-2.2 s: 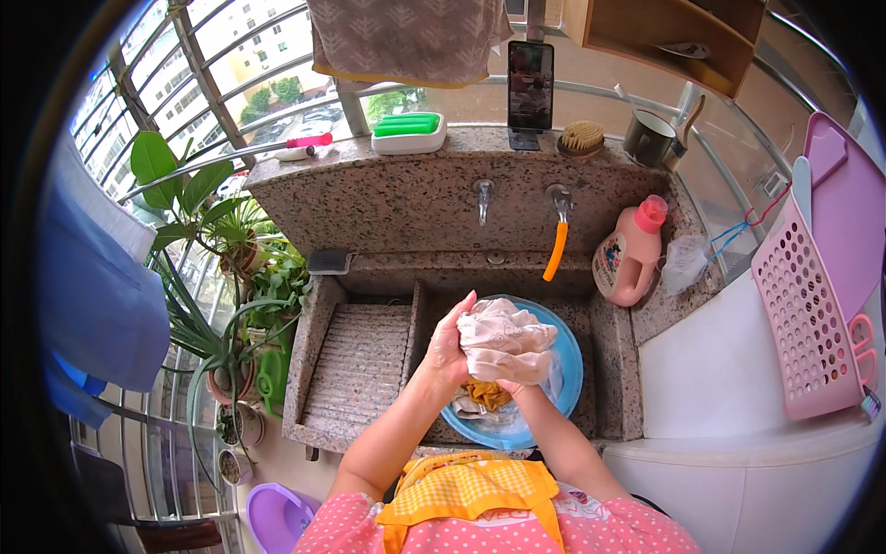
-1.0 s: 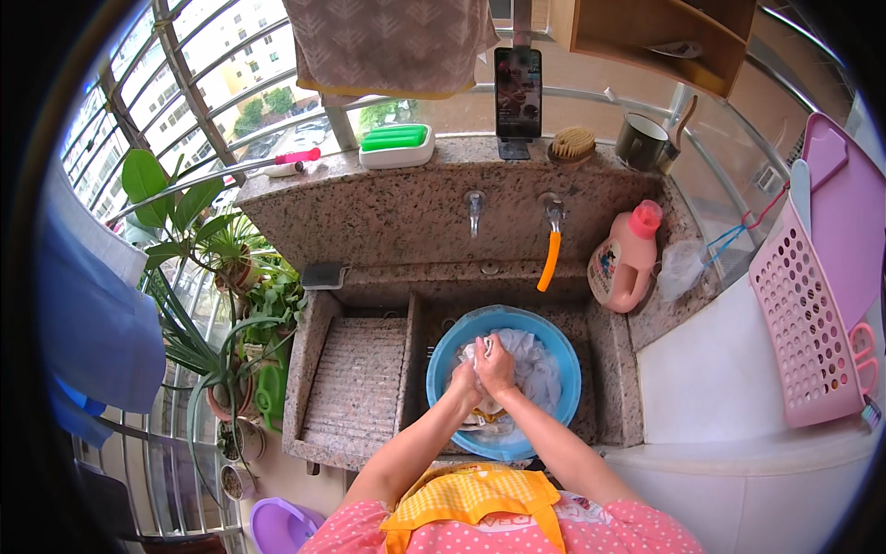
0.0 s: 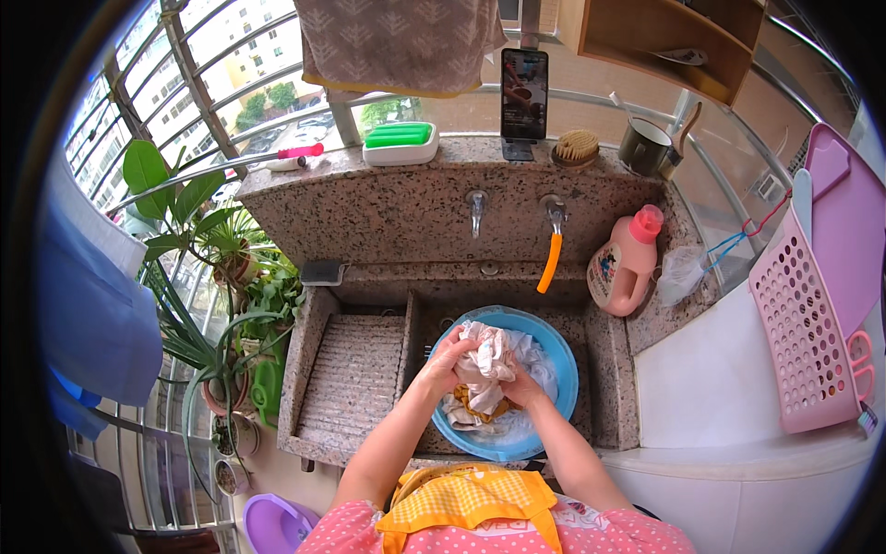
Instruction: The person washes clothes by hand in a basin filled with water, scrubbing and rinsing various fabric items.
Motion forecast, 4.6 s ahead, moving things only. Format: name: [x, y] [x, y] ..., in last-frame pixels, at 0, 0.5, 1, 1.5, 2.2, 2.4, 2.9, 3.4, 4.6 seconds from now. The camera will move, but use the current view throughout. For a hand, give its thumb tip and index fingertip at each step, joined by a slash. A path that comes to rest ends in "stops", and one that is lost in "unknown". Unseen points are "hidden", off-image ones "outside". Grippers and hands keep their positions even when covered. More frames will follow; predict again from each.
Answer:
pale pinkish-white garment: [486, 363] [479, 364] [477, 369] [487, 371] [496, 352] [492, 356] [483, 351] [478, 347] [491, 396]
left hand: [476, 342]/[478, 329] [447, 370]/[443, 361] [463, 361]/[479, 361] [474, 358]/[490, 353] [475, 353]/[483, 347] [479, 358]/[486, 351] [465, 351]/[489, 353] [466, 333]/[466, 330] [512, 429]/[510, 424]
right hand: [496, 361]/[486, 347] [499, 352]/[502, 349] [425, 397]/[437, 397] [512, 344]/[482, 352] [535, 342]/[494, 336] [518, 338]/[487, 338] [484, 347]/[488, 337] [473, 358]/[482, 343] [467, 396]/[477, 395]

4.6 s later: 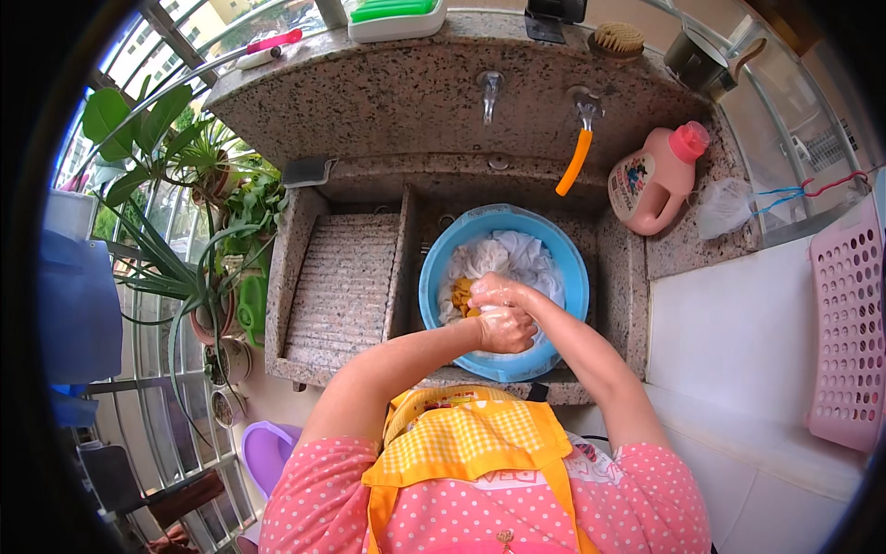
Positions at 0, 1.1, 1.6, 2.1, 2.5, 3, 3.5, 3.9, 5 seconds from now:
pale pinkish-white garment: [501, 313] [430, 313] [438, 345] [426, 352] [461, 345] [441, 329] [462, 330] stops
cream cartoon-print garment: [483, 258] [483, 258] [483, 258] [483, 258] [483, 258] [483, 258] [513, 274] [535, 278] [567, 247]
mustard yellow cloth: [465, 295] [465, 295] [465, 295] [472, 312] [516, 300] [519, 291] [566, 302] stops
blue plastic basin: [504, 292] [505, 291] [529, 295] [547, 289] stops
left hand: [518, 345]/[516, 340] [438, 295]/[431, 294] [465, 329]/[455, 329] [472, 330]/[462, 330] [492, 331]/[488, 325] [450, 316]/[450, 295] [476, 305]/[477, 286] [515, 269]/[530, 280] [558, 261]/[566, 245]
right hand: [471, 305]/[482, 304] [452, 362]/[457, 348] [504, 380]/[501, 360] [511, 324]/[503, 299] [543, 318]/[536, 287] [541, 296]/[548, 295] [515, 298]/[514, 272] [524, 286]/[525, 287] [569, 233]/[560, 220]

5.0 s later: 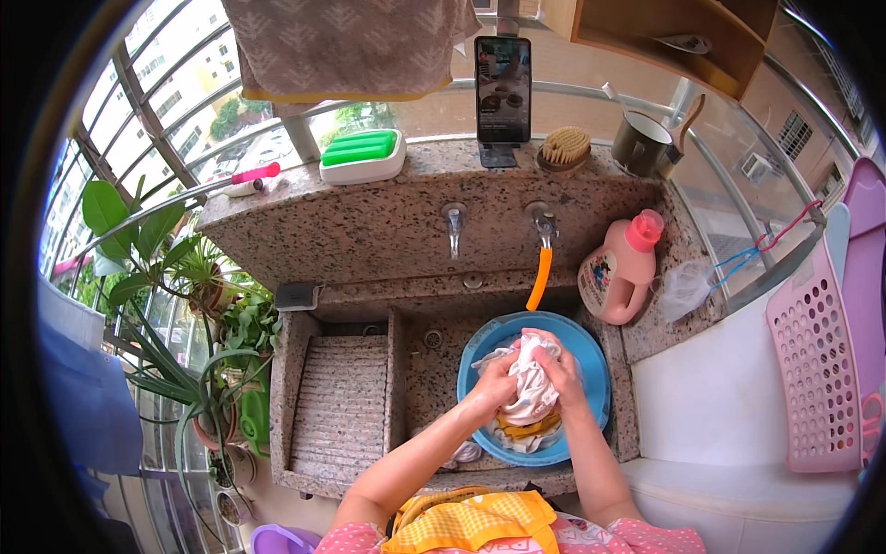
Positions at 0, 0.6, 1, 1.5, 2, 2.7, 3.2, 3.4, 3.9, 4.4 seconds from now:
cream cartoon-print garment: [529, 379] [488, 394] [479, 385] [511, 379] [502, 375] [530, 369] [501, 378] [490, 375] [496, 369] [498, 400]
left hand: [534, 373]/[540, 356] [485, 369]/[506, 369] [487, 363]/[500, 362] [502, 393]/[499, 378] [464, 348]/[459, 336] [452, 306]/[446, 313] [483, 316]/[473, 321] [479, 326]/[470, 325] [442, 335]/[446, 333] [472, 353]/[488, 358]
right hand: [539, 348]/[530, 336] [446, 404]/[456, 400] [462, 383]/[474, 384] [541, 348]/[549, 348] [543, 344]/[551, 328] [617, 306]/[610, 284] [523, 355]/[524, 308] [515, 341]/[515, 332] [544, 306]/[533, 307] [460, 367]/[470, 377]

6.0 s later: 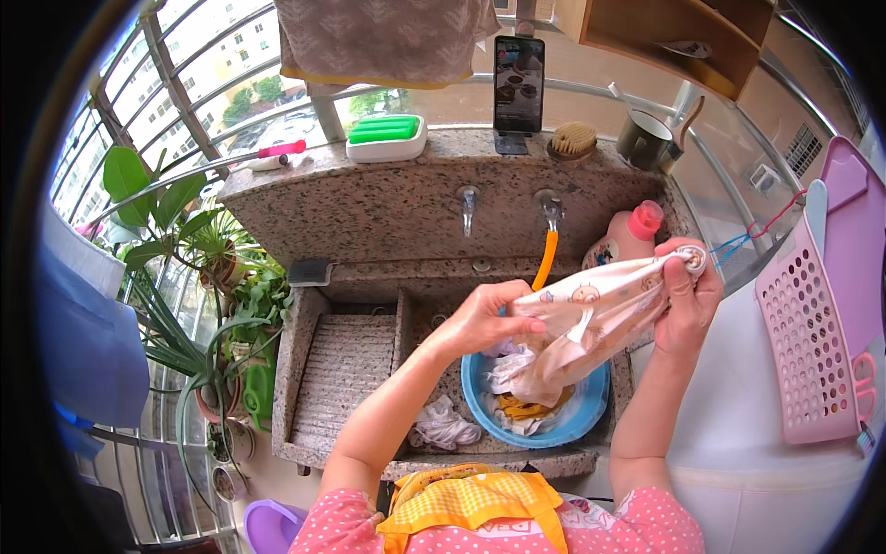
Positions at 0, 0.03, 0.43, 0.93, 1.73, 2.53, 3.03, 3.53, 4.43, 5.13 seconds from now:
cream cartoon-print garment: [588, 319] [589, 311] [497, 360] [507, 369] [507, 361] [487, 372] [493, 374] [484, 361] [492, 380] [490, 352]
left hand: [538, 328]/[537, 313] [532, 322]/[530, 308] [488, 293]/[490, 283] [484, 337]/[489, 346] [492, 381]/[481, 368] [472, 340]/[485, 344] [490, 347]/[495, 348] [438, 335]/[442, 334] [486, 348]/[501, 353] [444, 312]/[455, 316]
right hand: [665, 259]/[655, 254] [676, 253]/[664, 248] [483, 333]/[493, 329] [460, 343]/[474, 354] [517, 344]/[514, 340] [456, 352]/[470, 359] [484, 331]/[498, 343] [521, 352]/[520, 352] [482, 332]/[492, 346] [532, 317]/[529, 317]

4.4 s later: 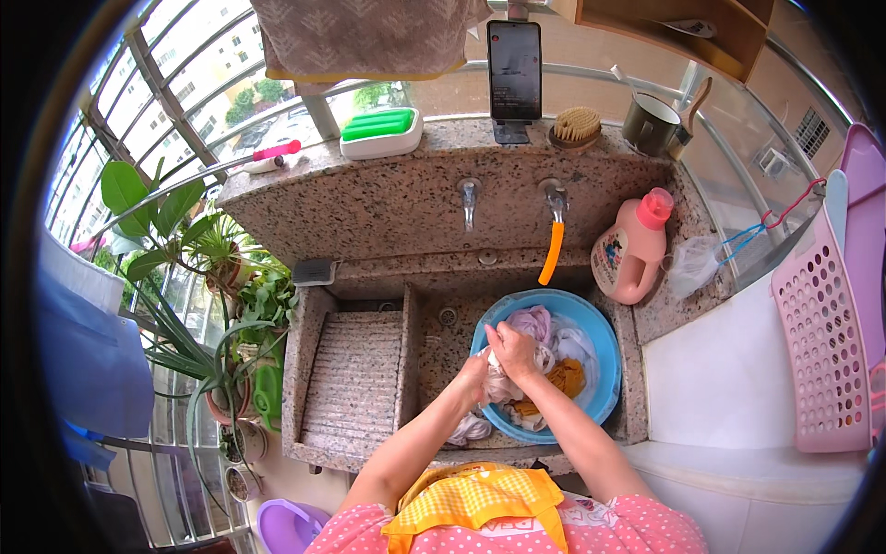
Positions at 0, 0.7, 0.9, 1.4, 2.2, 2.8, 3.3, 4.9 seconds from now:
cream cartoon-print garment: [498, 377] [494, 349] [506, 345] [534, 364] [525, 380] [516, 367] [515, 366] [508, 368]
left hand: [492, 343]/[508, 348] [446, 309]/[458, 313] [449, 312]/[465, 311] [505, 347]/[504, 336] [523, 361]/[516, 341] [509, 335]/[516, 333] [490, 345]/[506, 347] [500, 344]/[513, 344]
right hand: [487, 328]/[498, 342] [537, 313]/[534, 312] [556, 310]/[549, 302] [569, 340]/[564, 335] [532, 348]/[540, 337] [532, 354]/[538, 347] [486, 341]/[495, 351] [502, 338]/[508, 348]

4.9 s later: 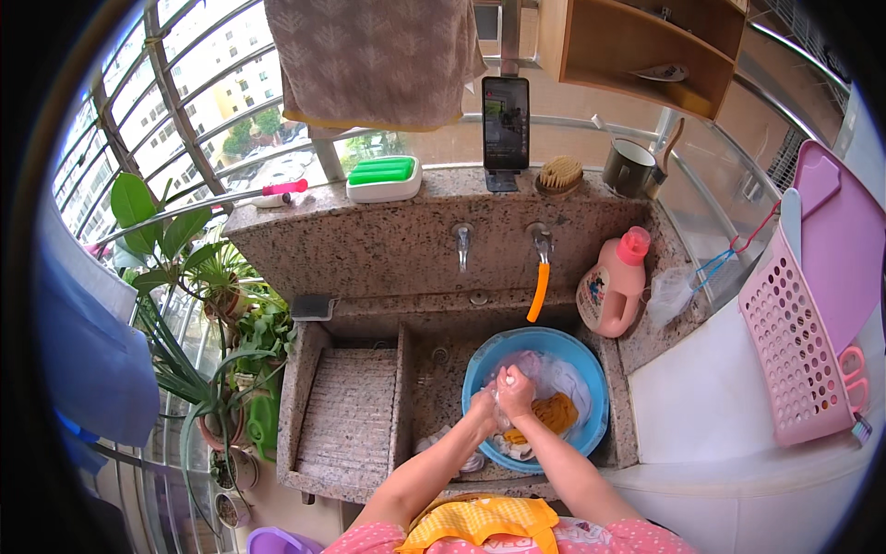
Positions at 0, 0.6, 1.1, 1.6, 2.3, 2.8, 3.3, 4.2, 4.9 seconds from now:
cream cartoon-print garment: [500, 402] [503, 408] [519, 416] [510, 408] [499, 416] [508, 403] [498, 406] [511, 394] [492, 388]
left hand: [492, 379]/[504, 379] [507, 373]/[514, 383] [505, 397]/[509, 398] [500, 388]/[512, 384] [503, 384]/[503, 392] [491, 386]/[485, 385] [490, 382]/[498, 386] [517, 361]/[503, 376] [459, 374]/[493, 379]
right hand: [493, 372]/[500, 382] [515, 377]/[508, 385] [514, 390]/[520, 378] [508, 369]/[514, 379] [508, 376]/[492, 384] [512, 372]/[513, 364] [500, 389]/[507, 383] [521, 392]/[504, 386] [485, 404]/[487, 386]

